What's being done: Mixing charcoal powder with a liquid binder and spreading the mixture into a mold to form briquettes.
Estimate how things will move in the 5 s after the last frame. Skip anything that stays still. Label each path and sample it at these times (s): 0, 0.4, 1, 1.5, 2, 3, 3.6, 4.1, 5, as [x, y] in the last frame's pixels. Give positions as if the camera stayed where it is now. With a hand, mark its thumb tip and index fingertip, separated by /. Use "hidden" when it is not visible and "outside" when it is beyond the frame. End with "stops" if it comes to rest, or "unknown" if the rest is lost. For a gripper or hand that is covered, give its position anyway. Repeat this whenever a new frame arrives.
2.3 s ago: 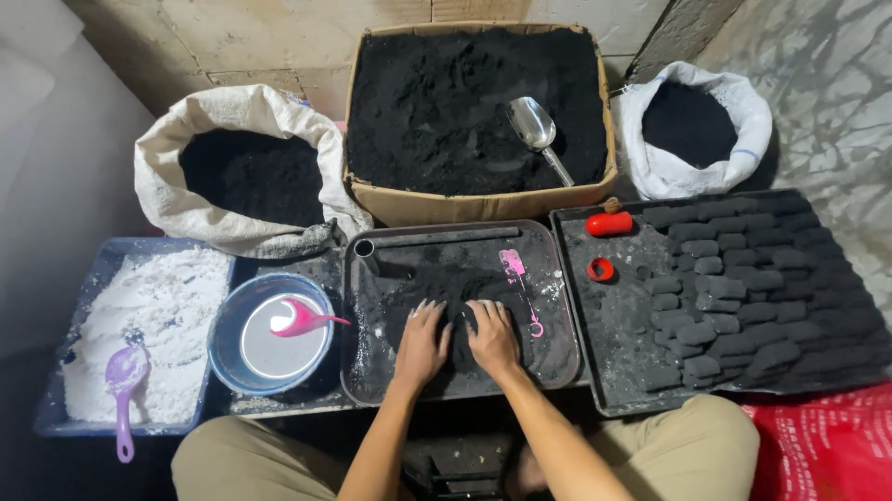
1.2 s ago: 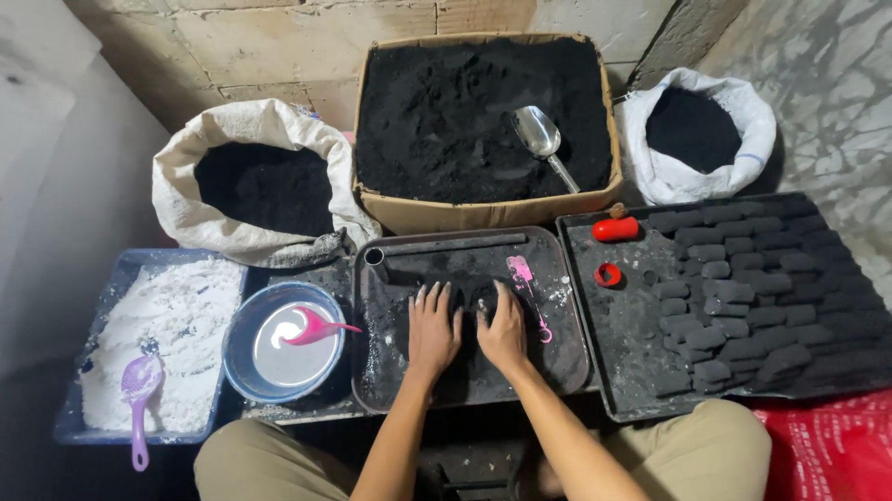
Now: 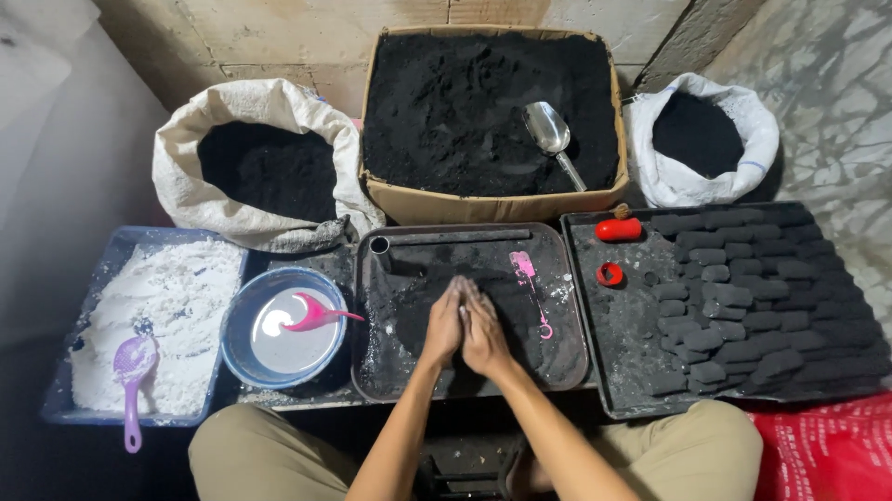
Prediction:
blue plastic bowl: [284, 328] [284, 328] [284, 328] [289, 326] [290, 327] [377, 312] [364, 318] [372, 314] [347, 323]
pink plastic scoop: [315, 315] [315, 315] [306, 312] [313, 309] [319, 319] [419, 287] [408, 327] [401, 333] [477, 299]
left hand: [453, 289]/[458, 286] [442, 301]/[440, 314] [282, 343]/[276, 347] [231, 326]/[220, 324] [238, 318]/[220, 328] [323, 302]/[320, 295] [313, 306]/[309, 302] [320, 305]/[318, 298] [285, 320]/[279, 310]
right hand: [464, 310]/[455, 289] [461, 285]/[467, 287] [327, 313]/[339, 304] [325, 313]/[331, 306] [332, 314]/[344, 317] [447, 294]/[441, 292] [430, 335]/[427, 339] [429, 338]/[420, 336] [506, 313]/[498, 303]

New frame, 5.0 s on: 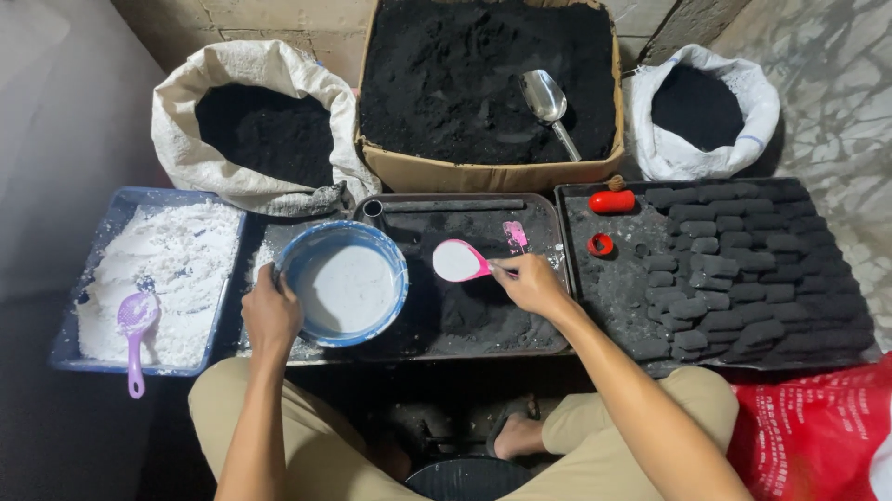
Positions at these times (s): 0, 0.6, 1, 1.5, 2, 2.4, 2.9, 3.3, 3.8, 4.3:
blue plastic bowl: [341, 284] [340, 280] [344, 277] [356, 277] [384, 272] [391, 277] [382, 274] [354, 275] [336, 281] [334, 279]
pink plastic scoop: [467, 262] [475, 266] [476, 264] [462, 254] [429, 259] [436, 288] [440, 271] [473, 252] [476, 264] [485, 271]
left hand: [280, 276]/[275, 267] [280, 275]/[273, 266] [285, 270]/[279, 261] [300, 265]/[299, 258] [333, 257]/[333, 252] [342, 260]/[339, 249] [332, 260]/[330, 252] [295, 264]/[296, 264] [275, 273]/[267, 265] [273, 273]/[264, 265]
right hand: [494, 274]/[487, 265] [501, 279]/[496, 271] [504, 279]/[499, 274] [488, 274]/[481, 264] [454, 275]/[443, 270] [451, 301]/[448, 311] [459, 287]/[454, 279] [497, 272]/[492, 263] [502, 290]/[492, 282] [513, 293]/[503, 288]

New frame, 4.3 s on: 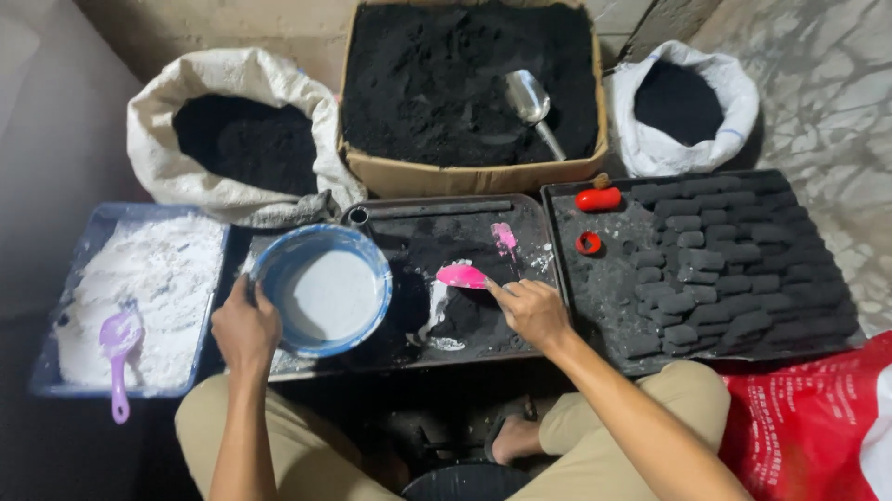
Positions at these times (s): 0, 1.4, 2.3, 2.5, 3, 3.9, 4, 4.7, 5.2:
blue plastic bowl: [321, 289] [286, 305] [259, 308] stops
pink plastic scoop: [468, 278] [296, 280] stops
heap of charcoal mixture: [457, 301] [447, 289] [433, 278] [432, 276] [431, 275] [437, 283] [439, 284] [452, 278] [445, 270]
left hand: [257, 286]/[248, 278] [227, 302]/[220, 291] [256, 294]/[232, 292] [427, 350]/[395, 276] [432, 354]/[412, 279] [427, 325]/[427, 288] [434, 332]/[430, 292] [426, 314]/[428, 281] [439, 307]/[437, 274]
right hand: [502, 297]/[491, 292] [437, 281]/[430, 271] [451, 315]/[471, 274] [440, 323]/[461, 274] [442, 356]/[447, 276] [466, 323]/[448, 289] [463, 327]/[449, 290] [473, 286]/[469, 253] [451, 295]/[448, 275]

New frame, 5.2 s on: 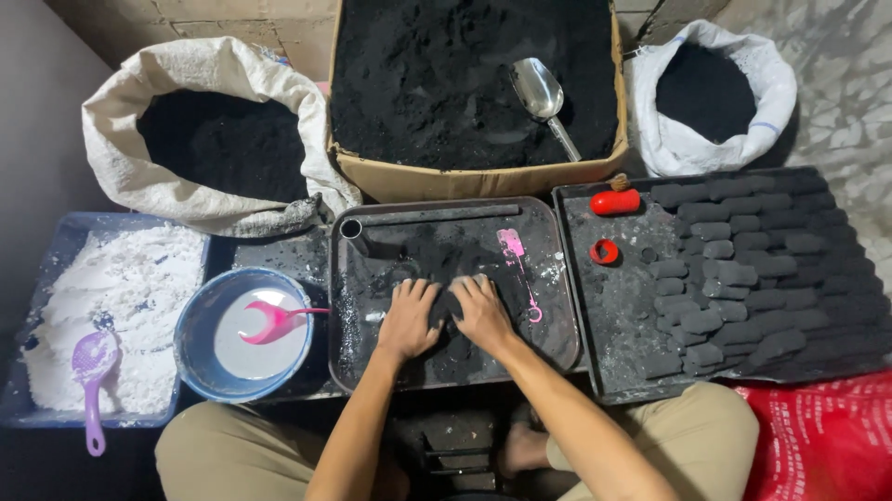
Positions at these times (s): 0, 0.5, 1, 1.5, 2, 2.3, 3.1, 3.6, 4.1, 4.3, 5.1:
left hand: [440, 326]/[438, 288] [430, 325]/[425, 301] [436, 316]/[431, 301] [445, 329]/[448, 289] [443, 319]/[439, 310] [441, 319]/[439, 305] [440, 312]/[435, 301] [438, 307]/[438, 285] [418, 288]/[427, 282] [425, 297]/[431, 285] [428, 329]/[425, 287]
right hand: [454, 311]/[450, 289] [463, 310]/[460, 290] [463, 308]/[462, 294] [472, 310]/[467, 286] [469, 307]/[463, 287] [473, 310]/[462, 290] [470, 311]/[463, 290] [467, 308]/[459, 281] [432, 364]/[439, 289] [447, 337]/[439, 295] [452, 309]/[445, 287]

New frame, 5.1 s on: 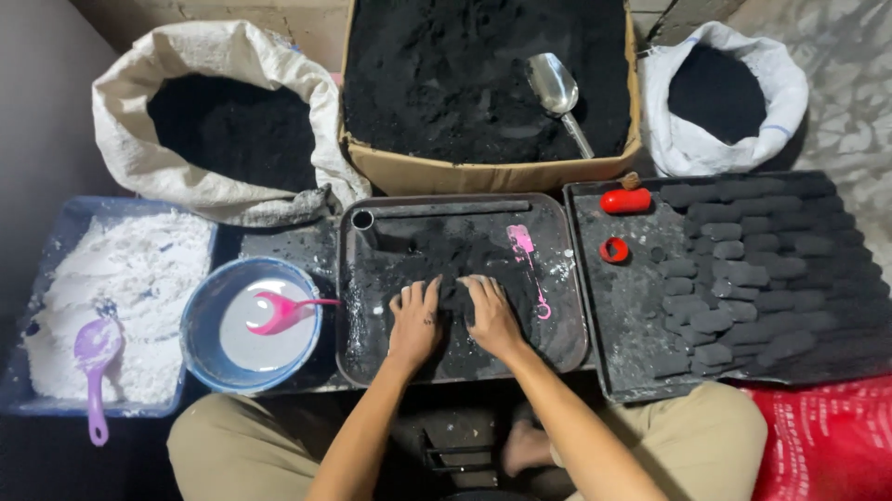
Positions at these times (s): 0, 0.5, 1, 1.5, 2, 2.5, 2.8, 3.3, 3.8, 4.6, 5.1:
left hand: [437, 323]/[436, 281] [453, 315]/[433, 269] [447, 308]/[444, 279] [442, 293]/[442, 277] [457, 272]/[461, 265] [450, 283]/[447, 287] [438, 335]/[418, 272] [405, 332]/[418, 282] [399, 362]/[423, 283] [415, 361]/[416, 301] [396, 339]/[417, 302]
right hand: [465, 304]/[458, 280] [460, 304]/[485, 251] [461, 316]/[459, 284] [458, 297]/[465, 279] [454, 300]/[469, 259] [464, 294]/[462, 282] [452, 301]/[471, 271] [440, 310]/[464, 269] [443, 306]/[463, 271] [437, 314]/[456, 270] [438, 311]/[457, 278]

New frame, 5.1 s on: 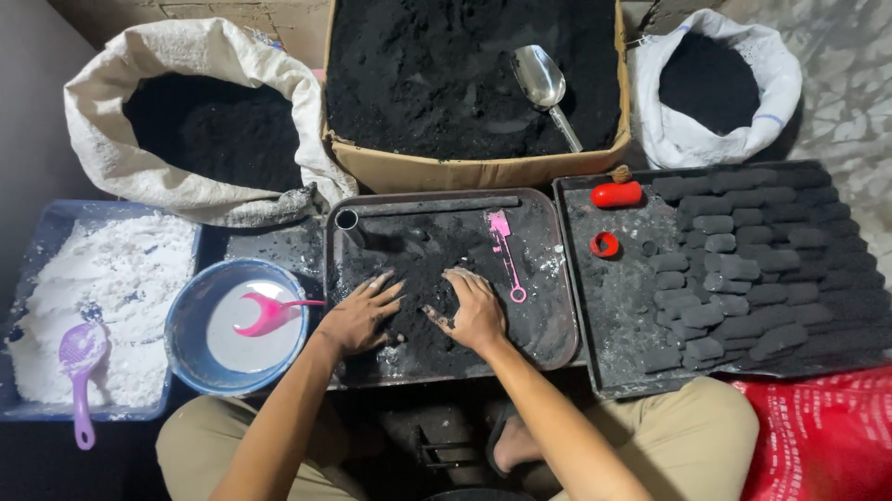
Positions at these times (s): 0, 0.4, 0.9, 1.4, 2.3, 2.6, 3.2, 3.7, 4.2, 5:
heap of charcoal mixture: [425, 303] [423, 303] [426, 300] [434, 299] [442, 305] [441, 306] [446, 296] [435, 298] [453, 302] [440, 301]
left hand: [385, 338]/[406, 301] [371, 348]/[401, 305] [409, 337]/[406, 296] [411, 312]/[417, 287] [436, 317]/[431, 285] [429, 302]/[422, 279] [430, 303]/[423, 274] [431, 296]/[422, 251] [435, 303]/[434, 280] [432, 301]/[431, 274]
right hand: [424, 310]/[443, 277] [426, 307]/[443, 278] [428, 306]/[442, 269] [450, 300]/[453, 282] [435, 335]/[450, 292] [457, 312]/[453, 304] [466, 301]/[447, 265] [439, 312]/[429, 288] [456, 365]/[471, 281] [447, 310]/[443, 283]

